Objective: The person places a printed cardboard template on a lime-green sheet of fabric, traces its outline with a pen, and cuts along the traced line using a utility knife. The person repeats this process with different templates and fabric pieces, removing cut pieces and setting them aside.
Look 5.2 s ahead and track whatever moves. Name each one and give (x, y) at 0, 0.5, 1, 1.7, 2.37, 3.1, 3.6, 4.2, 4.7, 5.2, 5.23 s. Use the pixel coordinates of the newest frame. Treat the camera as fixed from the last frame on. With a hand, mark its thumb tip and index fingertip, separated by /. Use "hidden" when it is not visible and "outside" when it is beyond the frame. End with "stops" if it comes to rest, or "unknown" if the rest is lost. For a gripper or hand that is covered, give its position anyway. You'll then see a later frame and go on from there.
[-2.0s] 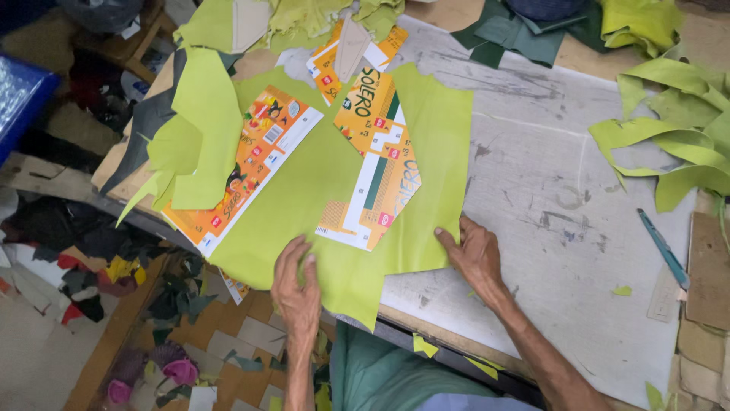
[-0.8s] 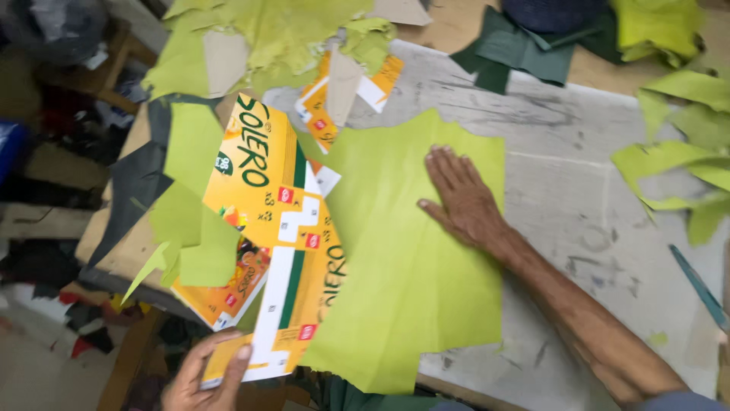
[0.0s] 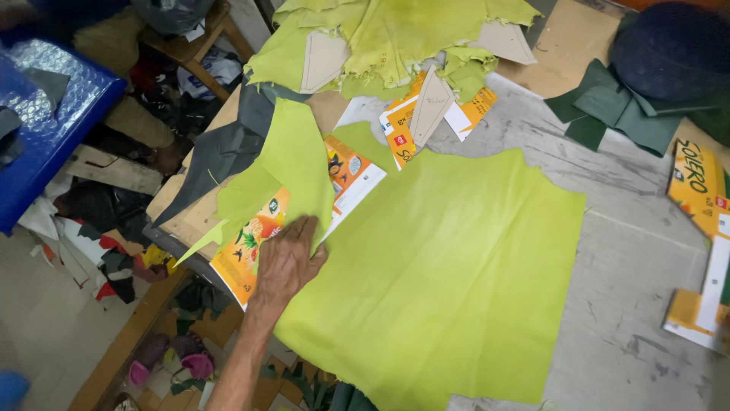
large lime-green fabric sheet: (422, 263) (422, 263) (400, 266) (354, 287) (466, 249) (560, 255) (520, 213) stops
large yellow Solero cardboard template: (675, 234) (722, 264) (722, 264) (722, 264) (722, 264) (722, 264) (706, 269) outside outside (517, 359) (520, 360)
rectangular orange Solero cardboard: (308, 211) (363, 55) (410, 91) stops
angular lime-green cut fabric piece: (294, 166) (310, 54) (423, 62) stops
left hand: (321, 242)/(308, 213) (322, 110)/(328, 89) (268, 250)/(246, 240) (233, 280)/(220, 260) (401, 39)/outside (538, 345)/(519, 291) (526, 337)/(524, 289) outside/(521, 384) (362, 368)/(369, 342) (435, 349)/(429, 310) (437, 351)/(432, 314)

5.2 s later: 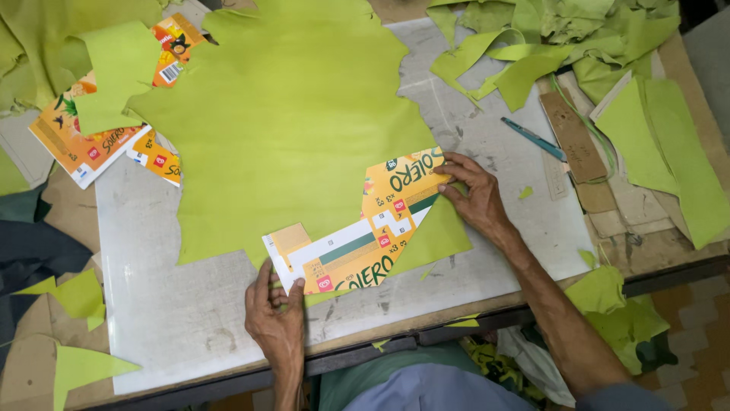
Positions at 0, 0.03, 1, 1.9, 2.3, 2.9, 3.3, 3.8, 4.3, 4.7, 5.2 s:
large lime-green fabric sheet: (297, 126) (297, 126) (297, 126) (297, 126) (297, 126) (297, 126) (297, 126) (317, 96) (343, 86) (336, 87) (325, 83)
large yellow Solero cardboard template: (365, 234) (367, 233) (421, 159) (353, 222) (357, 216) (366, 212) stops
small boomerang-shaped yellow template: (157, 158) (157, 158) (157, 158) (157, 158) (157, 158) (157, 158) (157, 158) (157, 158) (132, 149) (122, 167) (113, 219)
small beige pentagonal template: (118, 143) (118, 143) (118, 143) (118, 143) (118, 143) (118, 143) (118, 143) (118, 143) (129, 121) (141, 133) (141, 191)
left hand: (302, 283)/(274, 263) (304, 283)/(278, 263) (290, 305)/(287, 293) (276, 280)/(279, 265) (296, 289)/(282, 258) (296, 297)/(292, 274) (177, 233)/(144, 216) (237, 197)/(231, 186) (177, 171)/(144, 139) (173, 195)/(150, 173) (176, 245)/(151, 215)
right hand: (440, 188)/(437, 170) (441, 189)/(438, 170) (460, 189)/(451, 155) (458, 224)/(442, 195) (456, 232)/(447, 194) (460, 229)/(449, 203) (390, 204)/(385, 185) (197, 144)/(213, 76) (287, 102)/(298, 111) (284, 105)/(295, 113) (279, 109)/(287, 101)

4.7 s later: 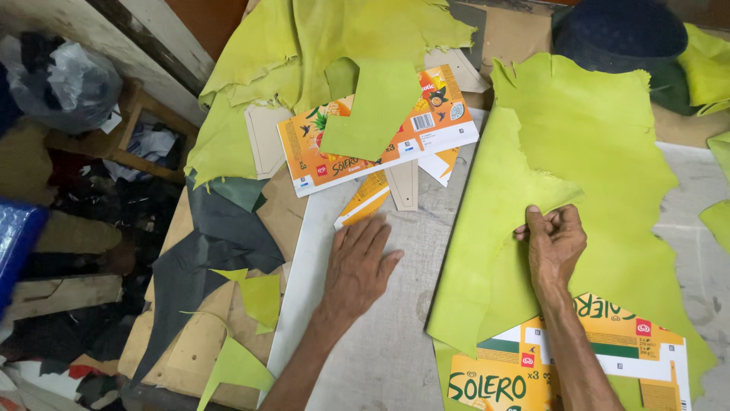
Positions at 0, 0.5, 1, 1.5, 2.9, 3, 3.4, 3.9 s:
large lime-green fabric sheet: (576, 200) (571, 195) (553, 249) stops
small boomerang-shaped yellow template: (363, 203) (352, 259) (367, 261) (361, 305) stops
small beige pentagonal template: (403, 186) (380, 241) (389, 257) (383, 257) outside stops
left hand: (403, 257)/(389, 223) (390, 309)/(380, 268) (383, 287)/(365, 244) (383, 278)/(364, 256) outside outside/(451, 408) outside outside/(467, 410)
right hand: (533, 208)/(542, 222) (528, 211)/(538, 205) (420, 395)/(410, 369) outside outside outside outside outside/(699, 410)

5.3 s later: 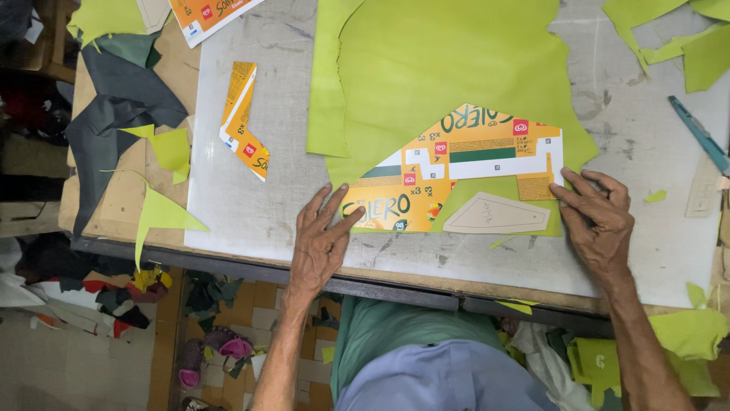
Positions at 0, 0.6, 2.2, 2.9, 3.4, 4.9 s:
angular lime-green cut fabric piece: hidden hidden outside (447, 104) (457, 65) (405, 24)
teal utility knife: (699, 135) (699, 135) (699, 135) (699, 135) (699, 135) (558, 182)
left hand: (345, 231)/(361, 213) (391, 235)/(385, 212) outside (540, 182)/(542, 157) (400, 56)/(392, 20) (532, 199)/(539, 160)
right hand: (558, 206)/(555, 185) (554, 210)/(549, 195) (548, 208)/(542, 187) (556, 203)/(549, 184) (559, 208)/(552, 187) (556, 167)/(561, 155)

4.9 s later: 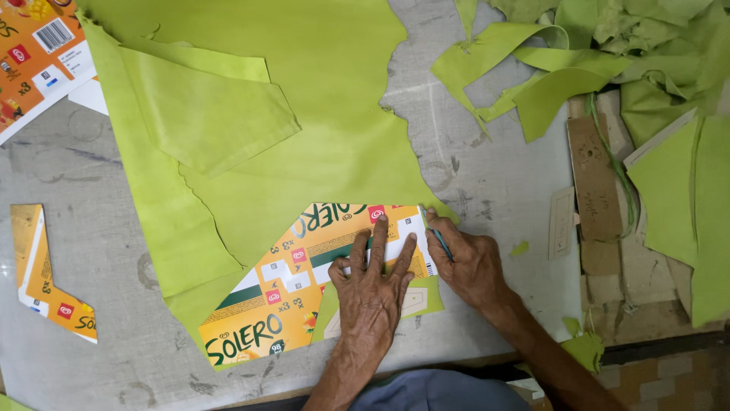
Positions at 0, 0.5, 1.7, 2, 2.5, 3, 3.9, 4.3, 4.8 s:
teal utility knife: (439, 237) (444, 295) (435, 202) (462, 211) (534, 200) (424, 186) (350, 223) (363, 225) (430, 164)
left hand: (411, 277)/(409, 238) (411, 277)/(412, 241) (402, 271)/(394, 244) (403, 274)/(395, 244) (410, 271)/(400, 245) (307, 314)/(293, 285) (309, 327)/(298, 306) (310, 321)/(300, 302) (316, 317)/(303, 289)
right hand: (430, 235)/(432, 222) (447, 328)/(449, 297) (351, 217)/(333, 195) (404, 224)/(387, 200) (539, 220)/(536, 205) (394, 233)/(391, 221) (248, 317)/(216, 313) (280, 303)/(247, 297) (351, 226)/(322, 215)

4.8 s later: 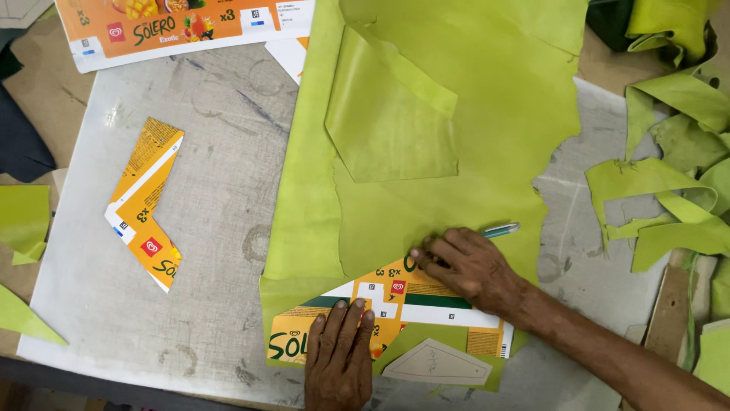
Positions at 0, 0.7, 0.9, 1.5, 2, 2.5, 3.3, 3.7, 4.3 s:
teal utility knife: (490, 233) (470, 265) (459, 370) (259, 348) (285, 395) (305, 361) (404, 403) (323, 387) (378, 389)
left hand: (364, 344)/(364, 312) (363, 343)/(357, 308) (337, 334)/(355, 301) (330, 294)/(356, 306) (326, 309)/(352, 311) (323, 312)/(351, 313) (327, 311)/(358, 306) (319, 311)/(359, 310) (344, 338)/(358, 315)
right hand: (436, 274)/(415, 252) (481, 278)/(460, 251) (463, 351)/(468, 328) (254, 355)/(272, 324) (291, 410)/(289, 367) (317, 387)/(284, 349) outside/(390, 381) outside/(311, 369) (379, 373)/(394, 354)

